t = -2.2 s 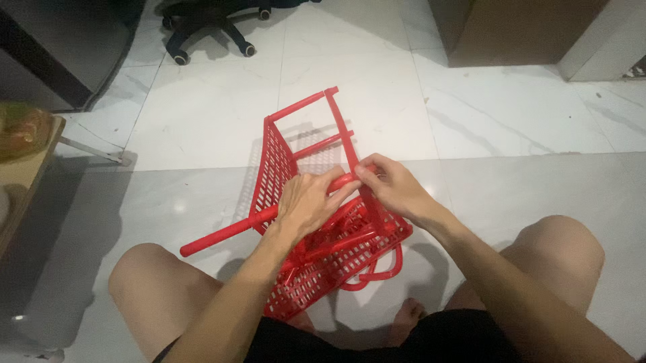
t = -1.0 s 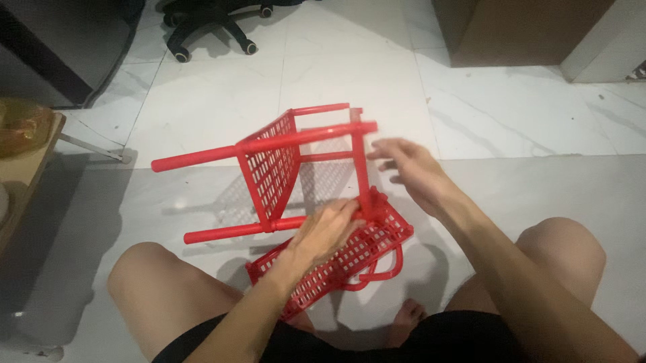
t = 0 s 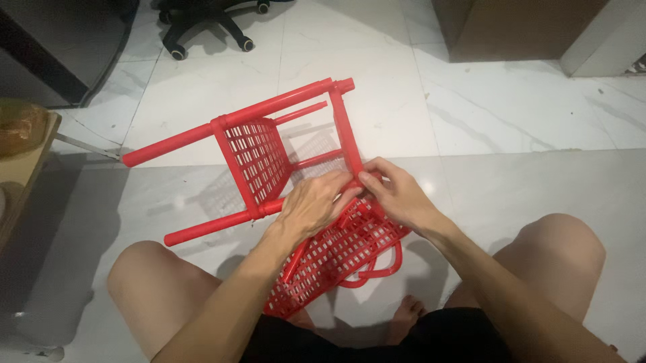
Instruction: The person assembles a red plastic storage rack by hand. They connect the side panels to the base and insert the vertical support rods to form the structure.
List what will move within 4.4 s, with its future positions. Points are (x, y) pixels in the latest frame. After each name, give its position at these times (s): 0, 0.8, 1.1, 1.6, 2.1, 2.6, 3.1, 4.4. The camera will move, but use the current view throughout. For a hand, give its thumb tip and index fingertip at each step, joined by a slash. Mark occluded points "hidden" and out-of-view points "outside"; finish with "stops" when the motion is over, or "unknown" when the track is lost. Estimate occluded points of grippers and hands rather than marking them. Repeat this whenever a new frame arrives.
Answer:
red perforated shelf panel: (346, 136) (359, 132) (358, 157) (362, 189) (367, 165) stops
red perforated shelf panel with rod: (252, 163) (247, 159) (229, 165) (248, 147) (264, 158) (271, 181) (292, 173) (319, 165)
red plastic rod: (168, 144) (158, 134) (137, 153) (160, 114) (182, 120) (193, 166) (227, 173) (282, 205)
red plastic rod: (207, 228) (188, 219) (183, 229) (185, 203) (201, 211) (223, 245) (253, 247) (327, 252)
red plastic rod: (303, 198) (294, 198) (275, 191) (293, 185) (315, 205) (330, 229) (362, 220) (408, 200)
red plastic rod: (277, 102) (265, 102) (230, 98) (271, 88) (304, 108) (311, 144) (341, 143) (387, 140)
red plastic rod: (301, 112) (306, 113) (287, 108) (301, 113) (296, 119) (303, 111) (301, 108) (300, 102)
left hand: (357, 191)/(351, 179) (350, 196)/(337, 191) (331, 178)/(319, 168) (357, 189)/(341, 178) (373, 218)/(361, 203) (379, 252)/(372, 216) (303, 178)/(291, 155) (333, 181)/(325, 175)
right hand: (362, 175)/(357, 177) (382, 170)/(379, 171) (393, 201)/(392, 197) (379, 244)/(378, 239) (375, 183)/(370, 175) (348, 129)/(346, 125) (386, 124)/(378, 121) (353, 152)/(348, 168)

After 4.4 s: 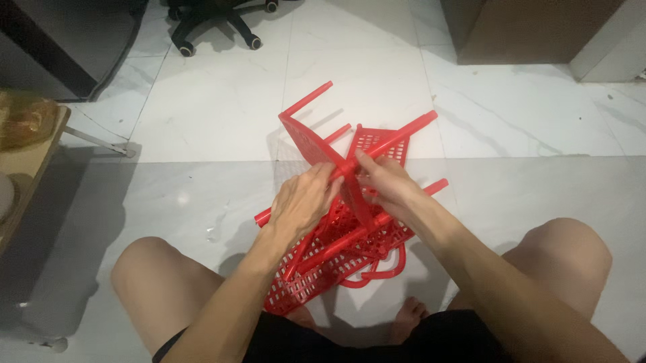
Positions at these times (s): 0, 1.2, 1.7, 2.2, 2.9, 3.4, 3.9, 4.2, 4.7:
red perforated shelf panel with rod: (325, 163) (333, 164) (331, 164) (327, 160) (305, 159) (307, 164) stops
red plastic rod: (288, 202) (302, 224) (328, 225) hidden hidden hidden hidden hidden hidden
red plastic rod: (331, 250) (340, 246) (347, 249) (342, 237) (337, 221) (355, 210) (373, 192) (376, 199) (378, 201)
red plastic rod: (414, 200) (418, 202) (417, 200) (412, 201) (388, 139) (355, 97) (344, 83) (337, 87) (335, 87)
red plastic rod: (394, 139) (413, 140) (407, 143) (405, 139) (319, 92) (260, 95) (248, 107) (243, 119) (242, 120)
red plastic rod: (308, 99) (315, 96) (306, 97) (315, 98) (277, 108) (252, 129) (267, 141) (266, 148) (267, 147)
left hand: (340, 179)/(331, 173) (304, 192)/(299, 181) (326, 208)/(316, 191) (370, 210)/(352, 196) (329, 162)/(324, 168) (317, 156)/(315, 155) (327, 143)/(343, 177) (340, 166)/(328, 132) (326, 168)/(338, 150)
right hand: (359, 151)/(353, 167) (381, 151)/(371, 160) (376, 156)/(364, 169) (378, 150)/(369, 163) (370, 154)/(359, 165) (349, 174)/(344, 174) (363, 149)/(352, 161) (363, 153)/(352, 161) (369, 156)/(354, 161)

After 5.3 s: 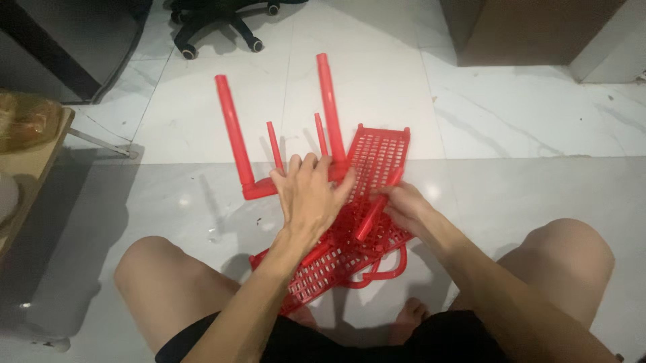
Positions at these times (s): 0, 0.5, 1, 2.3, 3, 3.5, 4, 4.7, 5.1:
red perforated shelf panel with rod: (297, 182) (287, 179) (299, 155) (313, 155) (317, 158) (311, 156) (306, 152) (312, 151) (313, 151)
red plastic rod: (330, 107) (345, 124) (382, 144) (382, 202) (379, 216) (383, 208) (384, 209) hidden hidden
red plastic rod: (233, 130) (247, 112) (307, 83) (362, 107) (372, 122) (355, 115) (353, 135) (364, 165) (362, 164)
red plastic rod: (275, 145) (278, 139) (310, 115) (343, 103) (353, 107) (353, 103) (357, 104) (371, 105) (371, 104)
left hand: (353, 172)/(330, 164) (353, 192)/(330, 172) (342, 209)/(335, 182) (316, 177)/(306, 164) (314, 189)/(307, 169) (302, 183)/(300, 168) (289, 181)/(289, 162) (288, 187)/(289, 161) (287, 191)/(290, 164)
right hand: (377, 189)/(371, 182) (374, 180)/(375, 171) (358, 179)/(356, 161) (329, 216)/(329, 197) (327, 218)/(328, 208) (336, 220)/(334, 201) (366, 210)/(350, 195) (402, 162)/(382, 165) (354, 169)/(354, 174)

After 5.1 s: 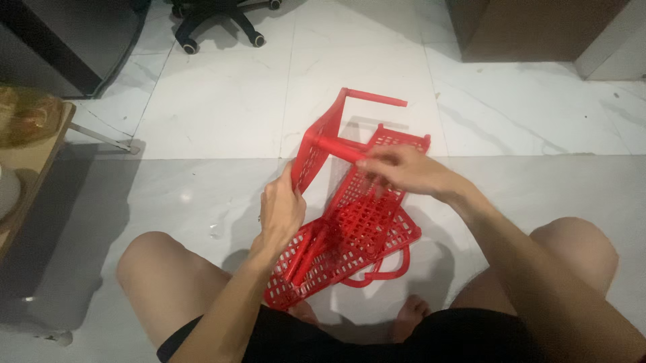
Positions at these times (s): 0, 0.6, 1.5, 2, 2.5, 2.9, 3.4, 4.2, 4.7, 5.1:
red perforated shelf panel with rod: (317, 146) (326, 149) (332, 146) (332, 144) (337, 145) (338, 141) stops
red plastic rod: (367, 159) (369, 185) (375, 183) (378, 184) (376, 180) (376, 181) (376, 177) stops
red plastic rod: (376, 98) (379, 97) (383, 97) (383, 94) (390, 101) stops
left hand: (291, 187)/(293, 160) (308, 180)/(310, 153) (318, 175)/(316, 158) (318, 176)/(318, 160) (323, 172)/(323, 154) (318, 175)/(322, 153) (321, 170)/(320, 147) stops
right hand: (359, 165)/(359, 170) (344, 192)/(355, 202) (335, 178)/(338, 176) (331, 182)/(348, 171) (328, 169)/(348, 187) (328, 171)/(360, 190) (331, 167)/(362, 193) (329, 168)/(355, 187) (329, 168)/(344, 166) (332, 168)/(347, 164)

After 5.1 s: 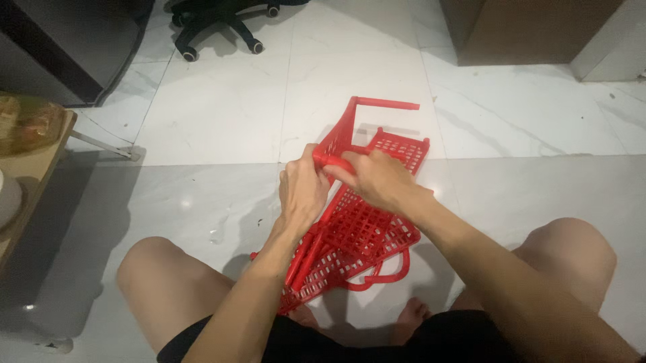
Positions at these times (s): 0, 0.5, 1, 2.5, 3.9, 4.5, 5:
red perforated shelf panel with rod: (337, 141) (337, 142) (337, 141) (338, 142) (319, 163) (322, 178) (320, 167)
red plastic rod: (378, 176) (380, 183) (379, 181) (381, 180) (382, 212) hidden hidden
red plastic rod: (389, 103) (389, 101) (389, 104) (390, 104) (389, 101) (431, 131) (437, 142)
left hand: (319, 169)/(321, 151) (320, 170)/(320, 146) (320, 170)/(322, 149) (319, 171)/(319, 147) (286, 171)/(292, 149) (273, 176)/(282, 166) (250, 166)/(256, 161)
right hand: (329, 169)/(344, 165) (332, 175)/(348, 166) (331, 174)/(349, 168) (330, 175)/(343, 164) (376, 194)/(371, 190) (396, 172)/(399, 170) (432, 160)/(457, 134)

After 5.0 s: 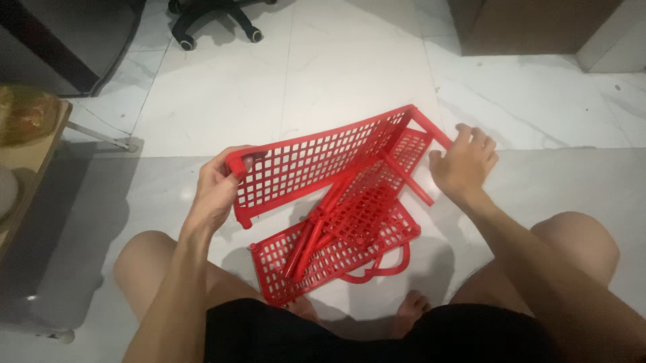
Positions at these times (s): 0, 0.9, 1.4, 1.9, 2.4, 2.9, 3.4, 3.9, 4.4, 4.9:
red perforated shelf panel with rod: (321, 161) (312, 161) (322, 158) (298, 185) (297, 184) (297, 189) (297, 190) (295, 191) (293, 175) (309, 146)
red plastic rod: (440, 136) (436, 152) (385, 162) (377, 193) (377, 189) (385, 197) (386, 197) (378, 190) (389, 205) (372, 208)
left hand: (250, 160)/(257, 155) (249, 197)/(198, 159) (336, 155)/(316, 116) (328, 150)/(344, 131) (325, 151)/(344, 130) (327, 157)/(348, 136) (327, 155)/(347, 134) (327, 154)/(345, 136) (308, 141)/(325, 119) (282, 143)/(295, 112)
right hand: (435, 154)/(460, 127) (427, 133)/(432, 139) (371, 146)/(381, 139) (362, 164)/(352, 172) (351, 160)/(358, 180) (364, 157)/(365, 189) (360, 160)/(368, 190) (356, 165)/(360, 181) (365, 179)/(367, 176) (378, 198)/(369, 198)

